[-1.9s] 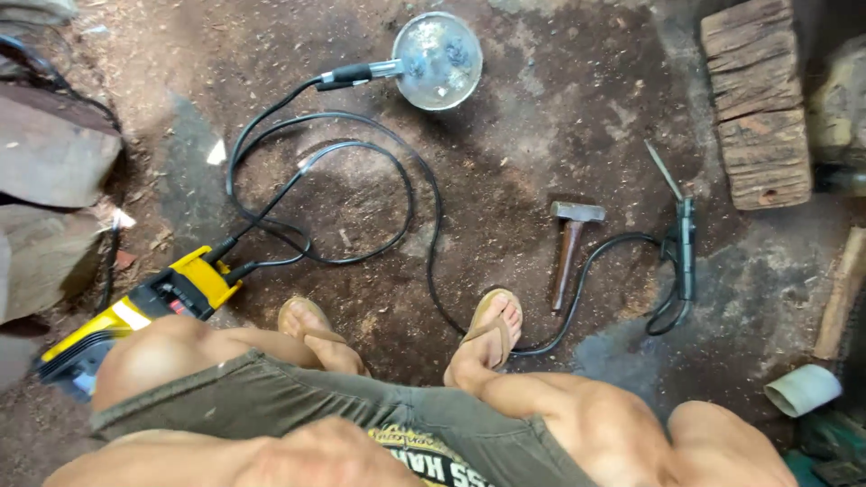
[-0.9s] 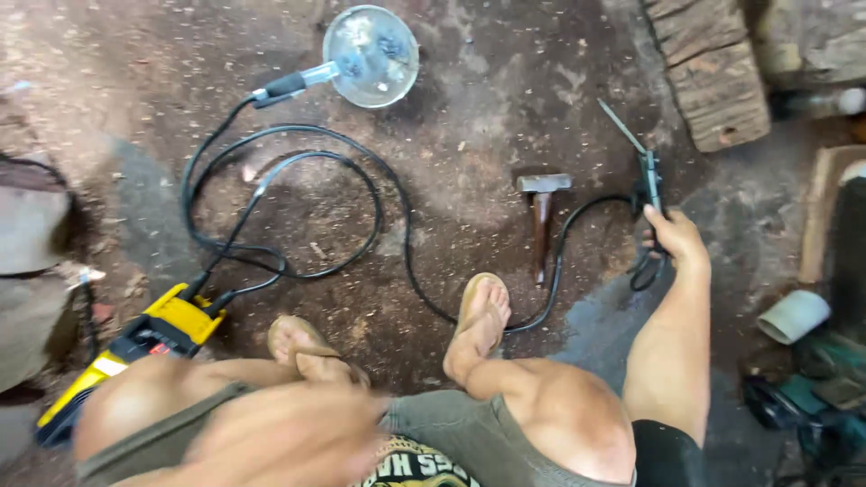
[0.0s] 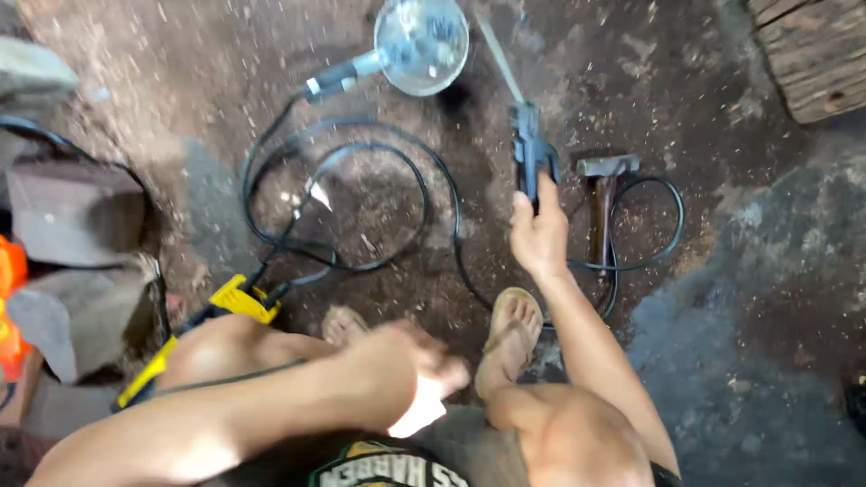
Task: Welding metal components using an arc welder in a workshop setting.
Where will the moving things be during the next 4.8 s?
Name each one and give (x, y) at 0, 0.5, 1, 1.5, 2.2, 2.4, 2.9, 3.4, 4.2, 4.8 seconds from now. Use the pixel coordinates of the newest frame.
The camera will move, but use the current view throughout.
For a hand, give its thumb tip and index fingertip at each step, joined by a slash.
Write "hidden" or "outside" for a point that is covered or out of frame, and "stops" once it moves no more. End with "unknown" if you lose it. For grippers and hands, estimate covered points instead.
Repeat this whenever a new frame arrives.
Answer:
black electrode holder with welding rod: (528, 149) (504, 133) (497, 130) (491, 115) (481, 138) (479, 133) (484, 125) (499, 146) (483, 136) (511, 128)
left hand: (440, 421)/(449, 382) (422, 394)/(431, 341) (425, 396)/(440, 339) (429, 394)/(437, 341) (423, 388)/(439, 346) (416, 391)/(433, 347) (415, 408)/(427, 361) (414, 406)/(429, 352) (413, 399)/(422, 347) (411, 396)/(422, 347)
right hand: (522, 194)/(535, 171) (503, 175)/(515, 152) (499, 167)/(512, 145) (496, 152)/(513, 124) (496, 177)/(517, 144) (497, 172)/(517, 140) (509, 160)/(518, 138) (495, 190)/(508, 165) (485, 176)/(502, 153) (507, 173)/(514, 151)

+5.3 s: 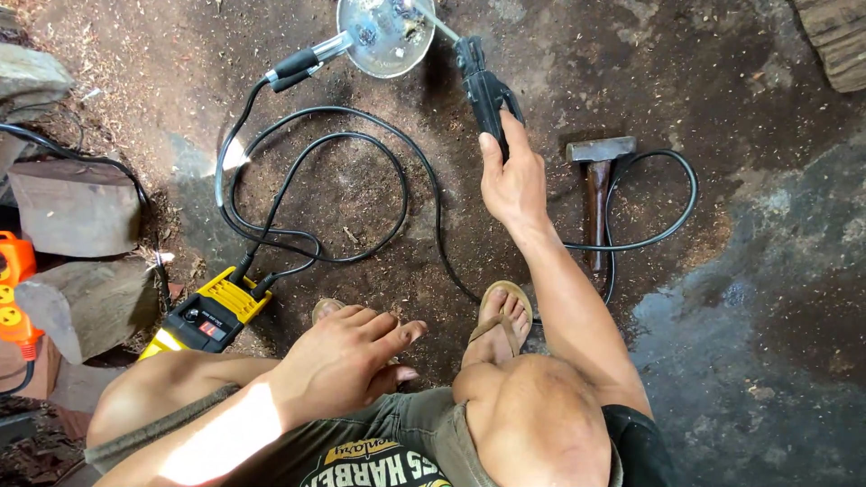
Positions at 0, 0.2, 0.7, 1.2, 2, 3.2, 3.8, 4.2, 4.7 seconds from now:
black electrode holder with welding rod: (483, 89) (481, 91) (502, 80) (493, 95) (486, 86) (499, 101) (486, 90) (485, 90) (485, 81)
right hand: (486, 135)/(504, 109) (483, 136)/(501, 109) (502, 124)/(505, 113) (491, 132)/(510, 101) (488, 133)/(505, 104) (499, 133)/(497, 124) (486, 136)/(502, 111) (495, 134)/(503, 113) (496, 132)/(510, 106)

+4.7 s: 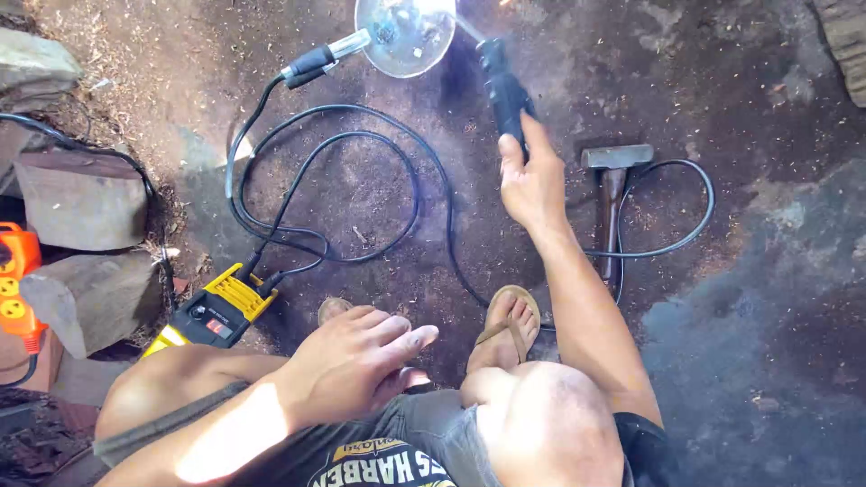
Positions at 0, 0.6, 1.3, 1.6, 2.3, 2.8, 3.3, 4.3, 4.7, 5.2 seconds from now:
black electrode holder with welding rod: (503, 91) (511, 92) (507, 87) (506, 90) (506, 90) (503, 89) (505, 92) (506, 106) (510, 102) (513, 112)

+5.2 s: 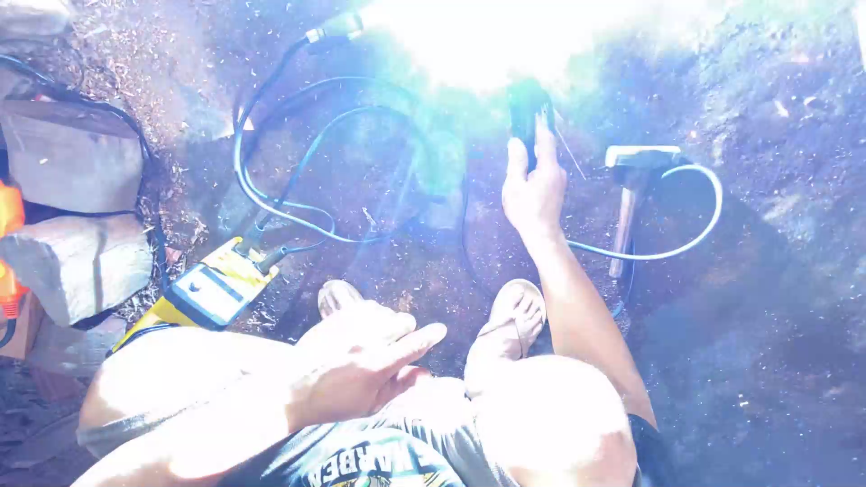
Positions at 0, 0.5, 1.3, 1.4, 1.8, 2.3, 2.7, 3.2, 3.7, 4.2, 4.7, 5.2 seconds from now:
black electrode holder with welding rod: (524, 103) (522, 94) (535, 95) (534, 102) (523, 95) (526, 77) (533, 64) (527, 65) (528, 61) (528, 58) stops
left hand: (418, 380)/(438, 332) (422, 383)/(439, 330) (384, 305)/(387, 253) (380, 309)/(382, 258) (395, 354)/(407, 308) (396, 356)/(409, 308) (395, 355)/(411, 311) (397, 360)/(415, 310) (398, 361)/(419, 309) (408, 362)/(419, 310) stops
right hand: (516, 143)/(540, 114) (514, 143)/(534, 117) (530, 145)/(554, 114) (534, 145)/(558, 109) (532, 132)/(547, 90) (532, 117)/(551, 75) (539, 110)/(561, 71) (532, 107)/(552, 69) (534, 105)/(552, 64) (534, 103)/(551, 62) stops

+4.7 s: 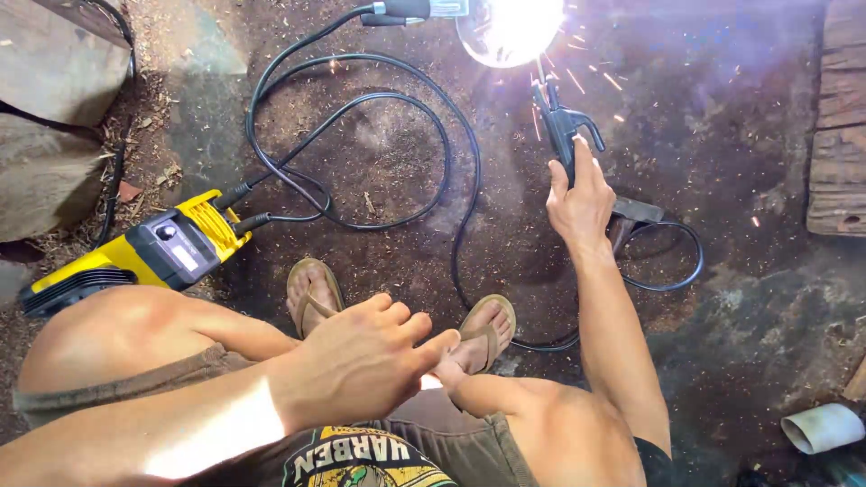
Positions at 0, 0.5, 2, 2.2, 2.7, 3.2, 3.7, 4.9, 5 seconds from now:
left hand: (425, 386)/(449, 336) (423, 387)/(449, 335) (424, 389)/(451, 336) (428, 387)/(450, 336) (427, 389)/(453, 336) (430, 390)/(456, 337) (428, 387)/(456, 336) (418, 397)/(461, 344) (423, 400)/(466, 349)

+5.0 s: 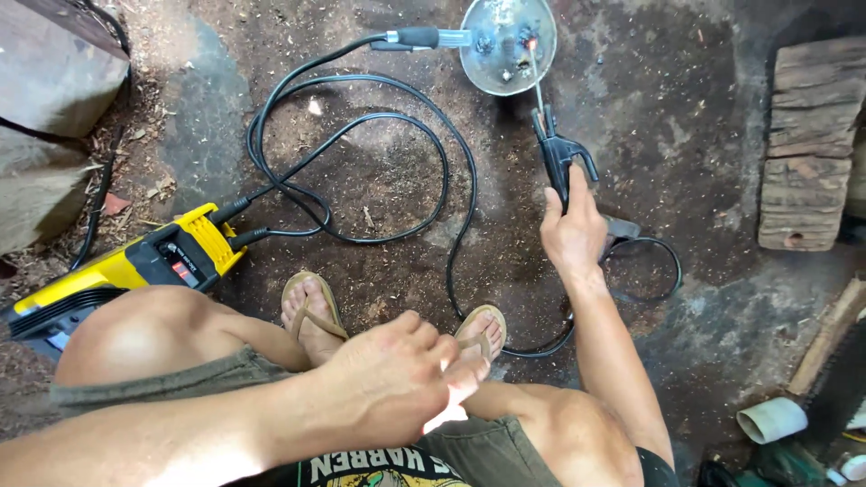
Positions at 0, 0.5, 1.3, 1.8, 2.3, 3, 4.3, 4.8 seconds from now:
left hand: (435, 408)/(478, 358) (443, 416)/(489, 371) (443, 413)/(489, 375) stops
right hand: (552, 191)/(580, 165) (560, 184)/(588, 155) (562, 182)/(591, 154) (562, 181)/(589, 154) (561, 182)/(589, 152) (562, 183)/(591, 152) (553, 182)/(583, 154) (554, 176)/(585, 147)

